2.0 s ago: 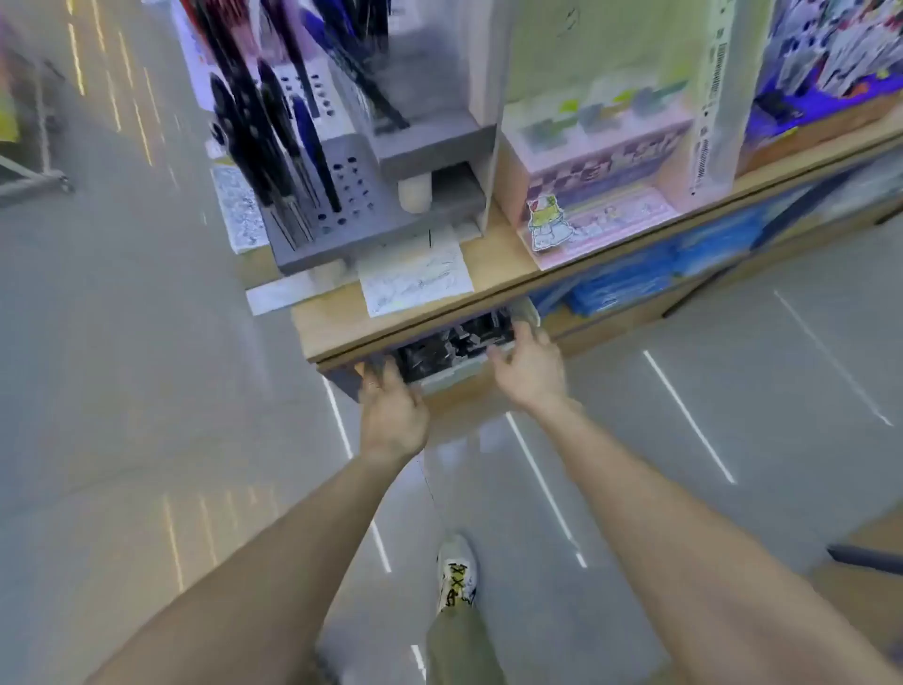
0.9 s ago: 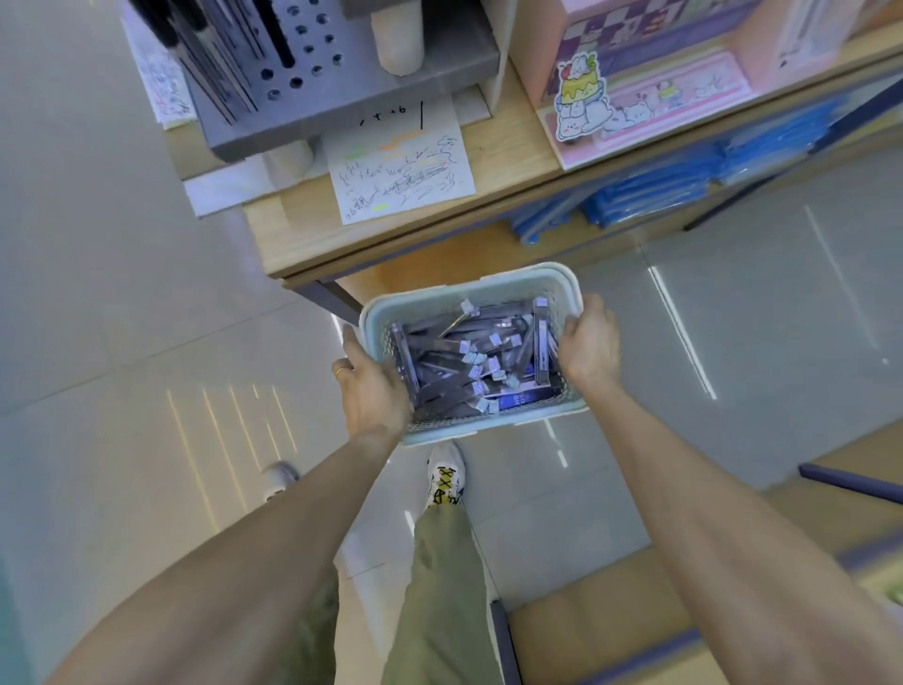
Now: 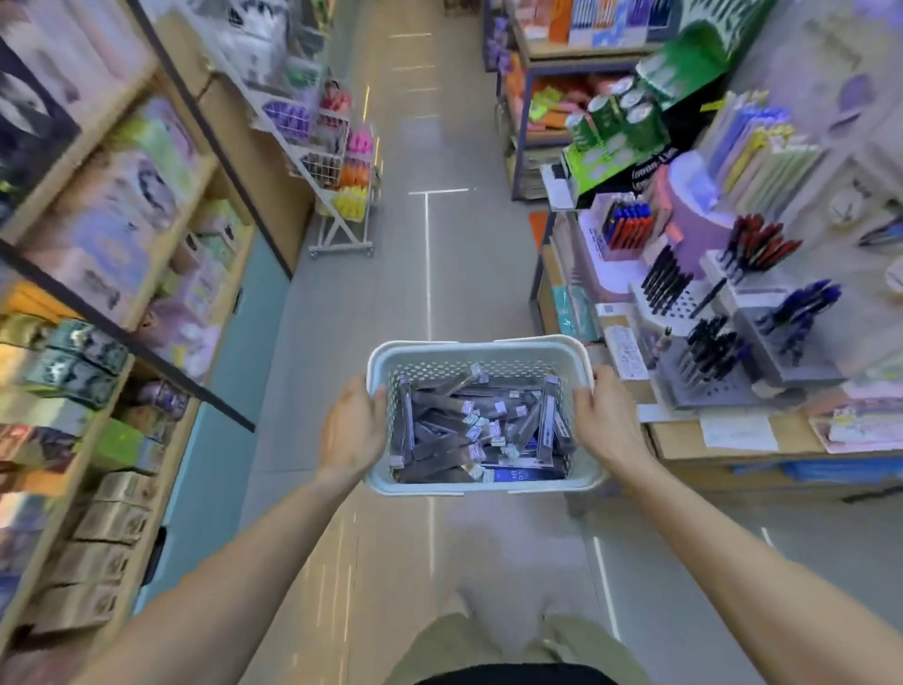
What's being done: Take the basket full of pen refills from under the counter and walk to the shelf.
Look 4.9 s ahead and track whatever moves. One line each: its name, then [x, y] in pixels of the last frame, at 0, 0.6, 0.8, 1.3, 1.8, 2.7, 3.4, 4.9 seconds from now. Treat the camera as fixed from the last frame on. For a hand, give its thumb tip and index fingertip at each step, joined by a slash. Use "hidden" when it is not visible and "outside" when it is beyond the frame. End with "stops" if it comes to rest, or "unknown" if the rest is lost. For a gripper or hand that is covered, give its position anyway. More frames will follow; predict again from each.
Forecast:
light blue plastic basket of refills: [480, 417] [393, 230] [377, 167] [407, 81] [507, 30] outside [769, 21] [667, 211]
left hand: [379, 384]/[370, 395] [324, 221]/[318, 234] [316, 163]/[308, 173] [371, 77]/[365, 85] [485, 29]/[483, 29] [678, 12]/[683, 12] [788, 40]/[791, 42] [688, 226]/[691, 232]
right hand: [581, 383]/[580, 388] [467, 226]/[473, 227] [449, 170]/[451, 171] [461, 92]/[466, 94] [549, 61]/[552, 62] [669, 50]/[672, 53] [746, 78]/[751, 85] [628, 232]/[624, 239]

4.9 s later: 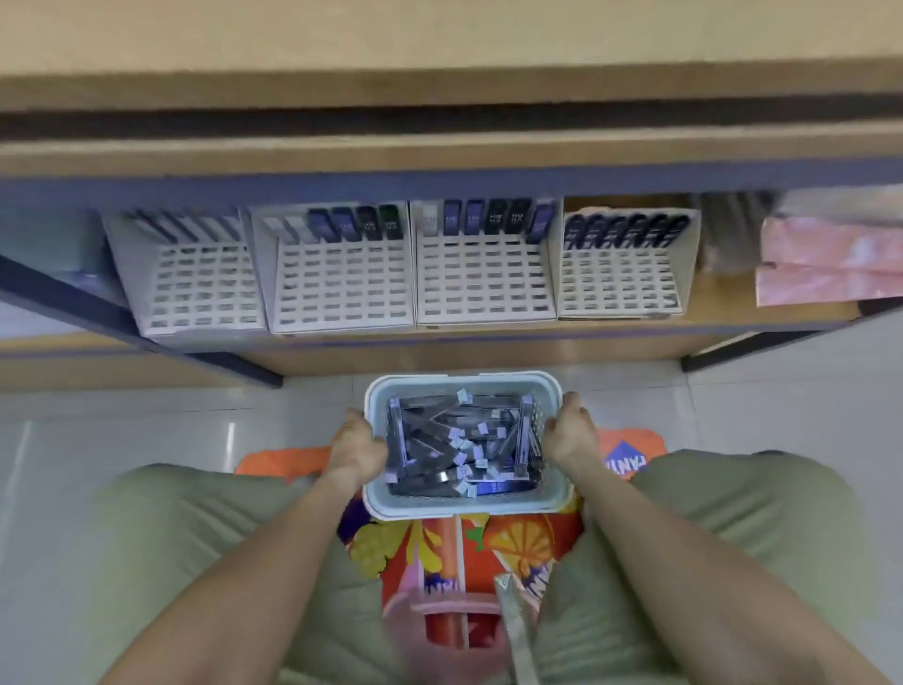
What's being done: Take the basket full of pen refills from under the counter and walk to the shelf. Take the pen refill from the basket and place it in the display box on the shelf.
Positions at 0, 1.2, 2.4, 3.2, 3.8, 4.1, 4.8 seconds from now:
light blue plastic basket of refills: [464, 445] [446, 499] [432, 476] [432, 476] [432, 476] [432, 476] hidden
clear refill case with lilac cap: hidden hidden hidden [468, 427] [302, 375] [238, 354] [106, 251]
clear refill case with pale green cap: hidden hidden hidden [452, 420] [299, 345] [238, 330] [130, 310]
clear refill case with lilac cap: hidden hidden hidden [439, 423] [292, 373] [217, 335] [113, 319]
left hand: [372, 441]/[363, 430] [395, 450]/[392, 419] [433, 467]/[428, 451] [450, 420]/[457, 420] [298, 345]/[321, 355] [242, 332]/[249, 348] [147, 330]/[145, 322]
right hand: [557, 426]/[564, 412] [510, 441]/[507, 432] [476, 462]/[497, 443] [452, 422]/[455, 407] [292, 357]/[305, 286] [253, 321]/[242, 281] [137, 229]/[111, 200]

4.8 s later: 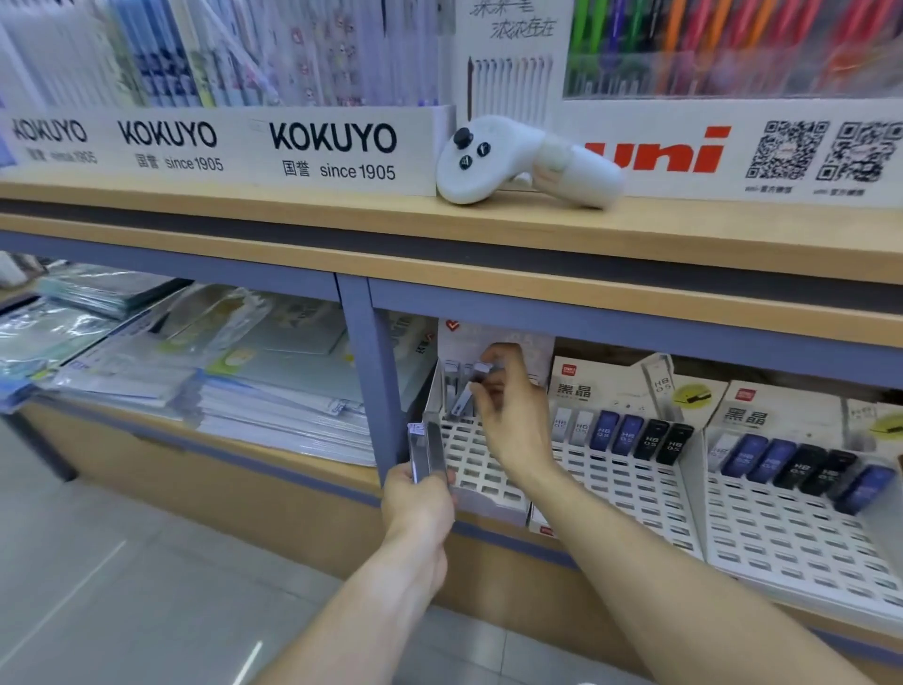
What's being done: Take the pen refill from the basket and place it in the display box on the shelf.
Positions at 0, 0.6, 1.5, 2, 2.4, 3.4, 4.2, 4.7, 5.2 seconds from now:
clear refill case with lilac cap: [468, 391] [452, 389] stops
clear refill case with pale green cap: [435, 449] [437, 439] [437, 443] [460, 441] [487, 420] [503, 401] [485, 399] stops
clear refill case with lilac cap: [418, 452] [419, 441] [420, 450] [434, 437] [421, 436] [450, 452] [454, 449] [481, 445] [494, 421]
left hand: [436, 473]/[440, 464] [442, 460]/[443, 453] [439, 464]/[432, 455] [480, 445]/[461, 435] [473, 445]/[454, 436] [457, 445]/[475, 441] [458, 451]/[475, 444] [472, 445]/[489, 443] [504, 450]/[475, 425]
right hand: [476, 386]/[483, 359] [457, 380]/[454, 354] [465, 385]/[450, 363] [453, 421]/[463, 397] [491, 410]/[510, 381] [511, 389]/[514, 358] [490, 390]/[485, 366] [485, 411]/[497, 392] [500, 411]/[508, 382]

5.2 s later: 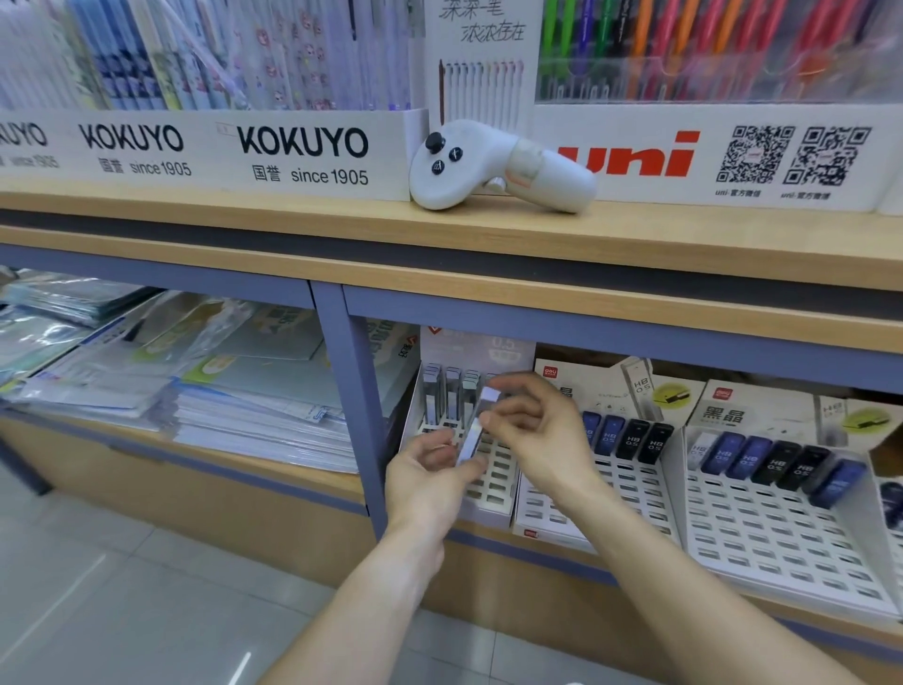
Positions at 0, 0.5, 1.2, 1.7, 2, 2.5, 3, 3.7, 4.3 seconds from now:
clear refill case with lilac cap: [477, 425] [453, 398] stops
left hand: [486, 455]/[457, 430] [459, 468]/[440, 441] [455, 468]/[441, 443] [464, 468]/[451, 445] [483, 471]/[475, 445] outside outside outside outside
right hand: [482, 416]/[489, 386] [457, 395]/[458, 376] [465, 390]/[452, 371] [493, 421]/[450, 366] [514, 489]/[505, 420] outside outside outside outside

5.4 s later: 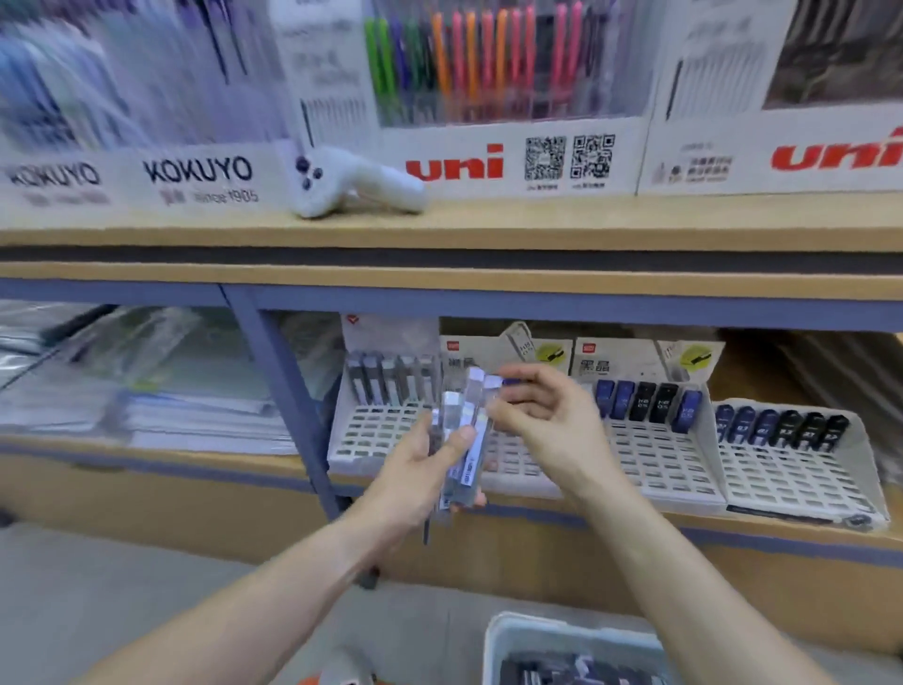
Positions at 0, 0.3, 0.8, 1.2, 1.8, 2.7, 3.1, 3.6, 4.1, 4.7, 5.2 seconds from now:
clear refill case with lilac cap: [478, 432] [407, 410] [360, 374] [354, 376] [350, 378] stops
clear refill case with lilac cap: [468, 410] [392, 428] [347, 466] [349, 461] [352, 443] [376, 383] stops
clear refill case with pale green cap: [450, 438] [377, 426] [329, 456] [333, 463] [337, 461] [352, 463] [356, 446] [367, 442] [418, 372] [412, 386] [408, 381]
clear refill case with lilac cap: [433, 473] [367, 448] [337, 509] [332, 501] [332, 500] [350, 494] [348, 480] [352, 476] [358, 471] [378, 449] [383, 443]
left hand: [472, 425]/[473, 420] [386, 416]/[384, 422] [333, 444]/[347, 448] [334, 442]/[341, 442] [341, 432]/[344, 438] [345, 441]/[346, 441] [338, 425]/[353, 421] [354, 419]/[370, 420] [354, 423]/[380, 419] [359, 414]/[374, 405] [369, 417]/[374, 405]
right hand: [488, 405]/[499, 376] [420, 389]/[428, 368] [375, 365]/[370, 348] [368, 365]/[359, 349] [366, 374]/[353, 354] [371, 372]/[370, 353] [372, 376]/[365, 358] [358, 406]/[357, 384] [418, 354]/[420, 337] [410, 367]/[405, 348] [406, 369]/[399, 351]

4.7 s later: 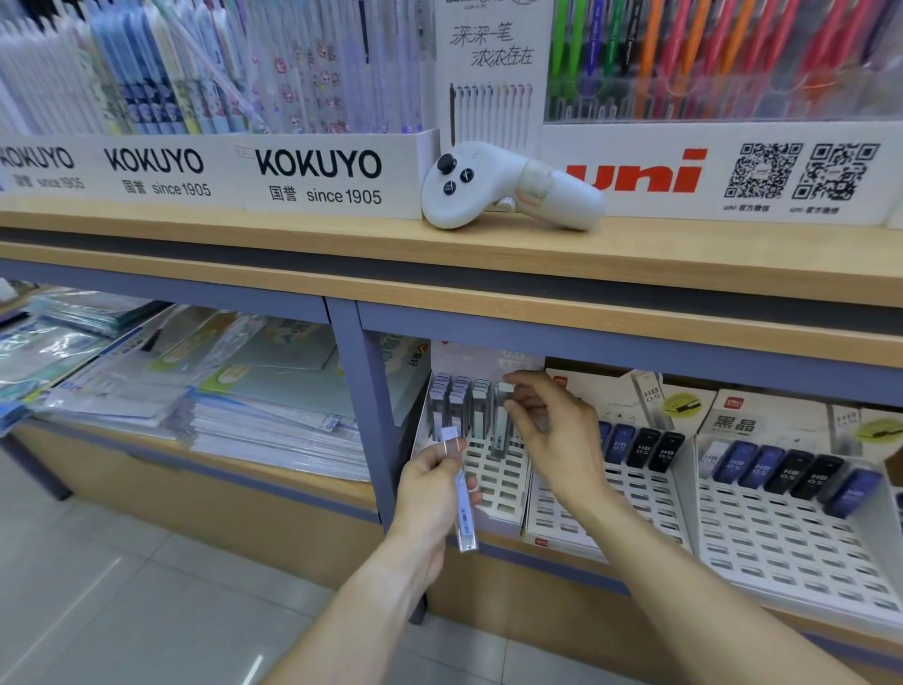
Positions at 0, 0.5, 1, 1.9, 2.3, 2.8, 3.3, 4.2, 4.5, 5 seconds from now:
clear refill case with lilac cap: [459, 489] [464, 481] [472, 472] [445, 421] [440, 423] [436, 422] stops
left hand: [450, 452]/[466, 443] [460, 457]/[464, 442] [471, 456]/[465, 438] [431, 490]/[427, 463] [433, 489]/[429, 463] [436, 479]/[439, 451] outside/[663, 675] outside outside outside
right hand: [512, 403]/[508, 381] [506, 405]/[501, 383] [507, 410]/[499, 386] [456, 409]/[454, 391] [445, 412]/[441, 394] [459, 435]/[439, 389] outside outside outside outside

